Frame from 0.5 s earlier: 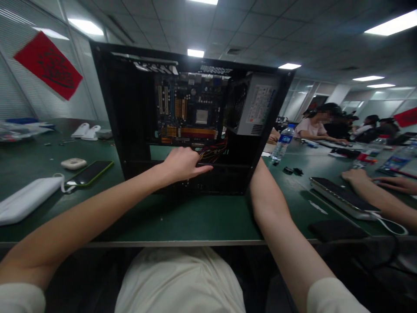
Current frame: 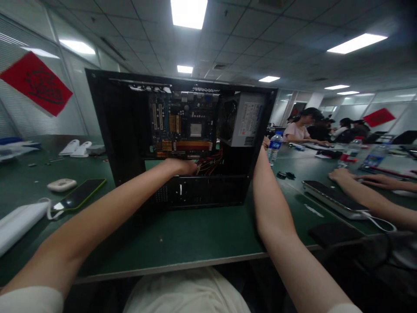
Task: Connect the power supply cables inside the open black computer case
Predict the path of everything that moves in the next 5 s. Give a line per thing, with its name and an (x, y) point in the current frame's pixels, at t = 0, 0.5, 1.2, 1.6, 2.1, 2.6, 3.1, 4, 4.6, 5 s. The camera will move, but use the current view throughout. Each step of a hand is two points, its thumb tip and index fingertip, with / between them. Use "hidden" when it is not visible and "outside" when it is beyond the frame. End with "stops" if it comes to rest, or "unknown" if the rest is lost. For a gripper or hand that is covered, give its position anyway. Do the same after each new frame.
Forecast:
multicolored power cable bundle with black connector: (206, 163) (205, 164) (181, 153) (185, 150) (208, 175) (210, 169) (208, 168) (212, 161) (207, 159) (196, 147)
left hand: (196, 184)/(195, 178) (196, 192)/(201, 193) (178, 136)/(179, 143) (182, 126)/(183, 140) (185, 191)/(207, 163) (200, 178)/(209, 155) (199, 168)/(206, 146) (198, 155)/(222, 120) (196, 156)/(208, 133) (184, 143)/(190, 119)

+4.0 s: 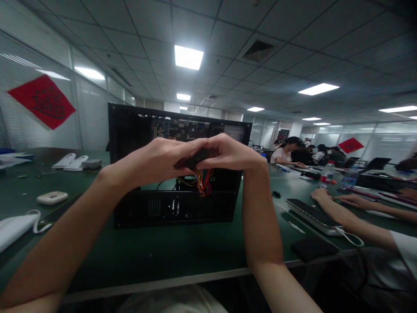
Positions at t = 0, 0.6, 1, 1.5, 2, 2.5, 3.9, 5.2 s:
multicolored power cable bundle with black connector: (203, 177) (200, 175) (191, 165) (197, 178) (190, 177) (186, 180) stops
left hand: (192, 171)/(211, 146) (191, 172)/(201, 154) (182, 161)/(187, 143) (190, 168)/(194, 153) (187, 171)/(190, 171) (183, 177)/(184, 179) (183, 177)/(185, 177) unknown
right hand: (198, 172)/(189, 165) (191, 168)/(181, 145) (195, 153)/(183, 143) (194, 166)/(188, 162) (192, 171)/(190, 171) (194, 180)/(193, 178) stops

